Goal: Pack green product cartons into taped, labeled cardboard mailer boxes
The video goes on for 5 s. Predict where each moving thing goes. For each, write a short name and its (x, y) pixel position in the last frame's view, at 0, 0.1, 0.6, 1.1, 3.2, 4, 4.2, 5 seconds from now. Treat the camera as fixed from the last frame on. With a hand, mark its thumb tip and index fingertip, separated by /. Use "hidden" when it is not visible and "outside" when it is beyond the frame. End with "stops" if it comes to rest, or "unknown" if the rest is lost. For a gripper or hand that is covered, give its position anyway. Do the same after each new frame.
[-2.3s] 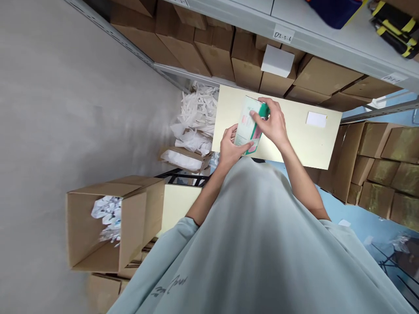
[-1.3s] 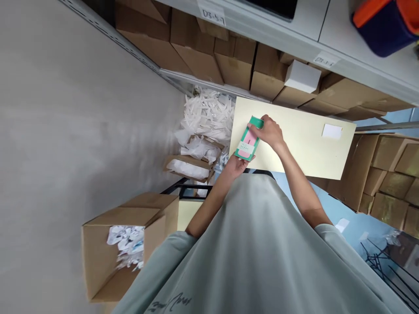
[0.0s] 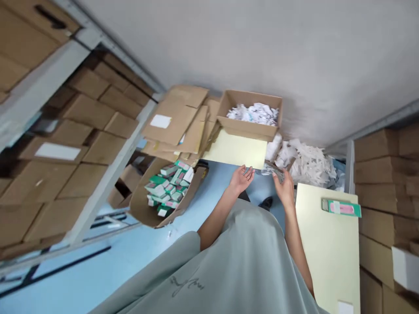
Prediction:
brown cardboard mailer box with white label: (175, 115) (175, 115) (175, 115) (175, 115) (338, 279) (338, 270) (335, 263) (335, 266)
left hand: (247, 166)/(244, 168) (232, 163)/(229, 165) (136, 162)/(133, 166) (128, 158)/(131, 156) unknown
right hand: (274, 173)/(279, 167) (257, 169)/(262, 163) (163, 142)/(169, 144) (135, 139)/(154, 145) outside outside outside outside

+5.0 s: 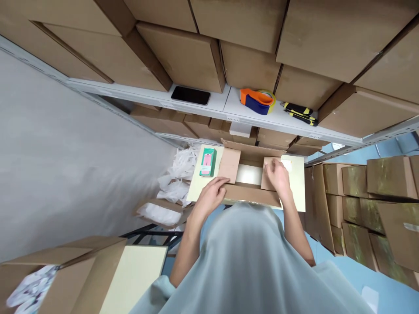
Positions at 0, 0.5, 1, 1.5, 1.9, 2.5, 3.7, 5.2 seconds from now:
brown cardboard mailer box with white label: (251, 173) (249, 166) (249, 169) (248, 173) (244, 176) (250, 175) (247, 176) (241, 175)
orange and blue tape dispenser: (257, 101) (257, 101) (257, 101) (257, 101) (257, 101) (257, 101) (257, 101) (248, 140)
left hand: (227, 188)/(233, 181) (230, 156)/(223, 141) (234, 157)/(231, 159) (231, 167)/(225, 153) (228, 172)/(226, 169) (234, 169)/(231, 168) (235, 168)/(231, 158) (236, 157)/(235, 153)
right hand: (267, 162)/(271, 159) (283, 172)/(275, 176) (281, 173)/(289, 166) (273, 168)/(282, 161) (266, 175)/(273, 173) (272, 170)/(274, 173) (268, 171)/(277, 163) (241, 150)/(243, 145)

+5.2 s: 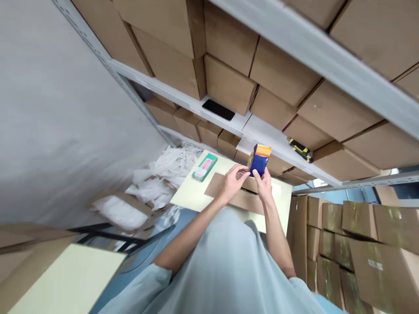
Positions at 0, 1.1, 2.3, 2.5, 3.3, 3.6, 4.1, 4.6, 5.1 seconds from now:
brown cardboard mailer box with white label: (238, 192) (238, 192) (238, 192) (238, 192) (238, 192) (233, 184) (244, 189) (255, 191) (254, 190)
orange and blue tape dispenser: (259, 160) (242, 189) (255, 194) (253, 189) (248, 190) (248, 191) (263, 194) (291, 204) (288, 202)
left hand: (250, 172)/(248, 168) (237, 186)/(235, 183) (221, 179)/(219, 183) (222, 179)/(220, 182) (226, 184)/(225, 183) (235, 209)/(237, 177) (235, 207)/(238, 179) (240, 203)/(237, 180) (246, 202)/(234, 180)
right hand: (255, 168)/(255, 163) (237, 202)/(240, 198) (254, 201)/(261, 203) (251, 194)/(258, 197) (243, 195)/(254, 197) (243, 197)/(254, 199) (260, 201)/(270, 206) (292, 209)/(297, 212) (292, 206)/(292, 210)

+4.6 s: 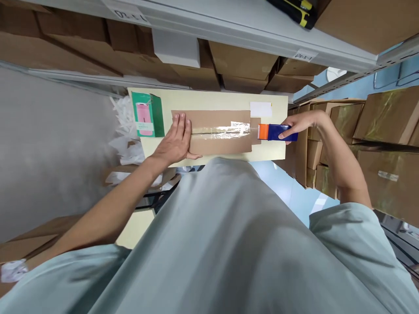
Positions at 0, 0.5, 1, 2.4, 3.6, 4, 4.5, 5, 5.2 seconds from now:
brown cardboard mailer box with white label: (215, 133) (214, 131) (214, 131) (195, 144) (212, 133) (199, 139) (204, 130) (197, 127) (189, 124)
orange and blue tape dispenser: (277, 133) (276, 128) (267, 130) outside outside stops
left hand: (205, 152)/(191, 120) (210, 150)/(187, 122) (208, 148)/(189, 121) (206, 113)/(149, 34) (183, 131)/(178, 125) (156, 145)/(154, 134) (167, 146)/(178, 147) (135, 114)/(165, 121) (128, 127)/(151, 125)
right hand: (276, 142)/(286, 141) (278, 136)/(280, 137) (267, 139)/(271, 137) outside (250, 129)/(250, 123) (247, 141)/(248, 137) (234, 146)/(239, 148) (240, 119)/(238, 123) (245, 129)/(242, 122)

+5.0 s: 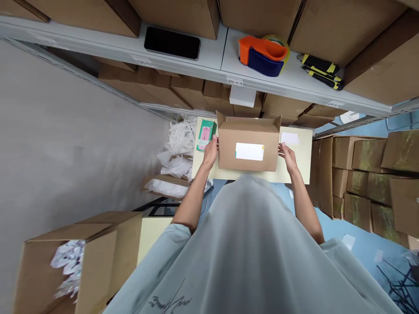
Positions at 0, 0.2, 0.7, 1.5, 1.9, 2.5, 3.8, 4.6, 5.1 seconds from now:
brown cardboard mailer box with white label: (249, 145) (247, 142) (251, 146) (252, 146) (251, 151) (187, 222) outside outside outside
left hand: (215, 133)/(224, 139) (212, 140)/(217, 141) (219, 155)/(205, 147) (231, 169)/(231, 170) (245, 188)/(238, 164) (203, 260)/(186, 234) outside outside outside
right hand: (283, 141)/(276, 145) (289, 147)/(281, 144) (294, 155)/(285, 152) (274, 138)/(271, 125) (274, 140)/(271, 129) (196, 200)/(193, 182) outside/(38, 310) outside outside

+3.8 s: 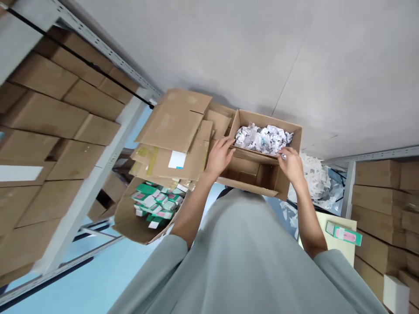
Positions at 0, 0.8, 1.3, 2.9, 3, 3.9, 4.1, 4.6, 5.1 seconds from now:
brown cardboard mailer box with white label: (252, 173) (250, 173) (246, 174) (251, 171) (250, 172) (251, 174) (251, 172) (249, 179) (282, 233)
clear bubble wrap piece: hidden (259, 135) (254, 169) (247, 170) (247, 170) (247, 170) (247, 170) hidden hidden
white crumpled packing sheet: hidden hidden hidden (267, 135) (274, 143) (258, 176) stops
left hand: (233, 149)/(236, 140) (232, 150)/(239, 146) (233, 150)/(239, 146) (233, 150)/(238, 145) (233, 150)/(237, 145) (234, 152)/(235, 142) (230, 156)/(221, 138) (213, 183)/(212, 180) (246, 206)/(257, 198)
right hand: (277, 152)/(273, 153) (261, 133)/(259, 132) (264, 173)/(269, 176) (266, 138)/(269, 140) (275, 147)/(279, 149) (267, 189)/(267, 177) (274, 184)/(276, 178) (278, 194)/(275, 197) (304, 279)/(298, 287)

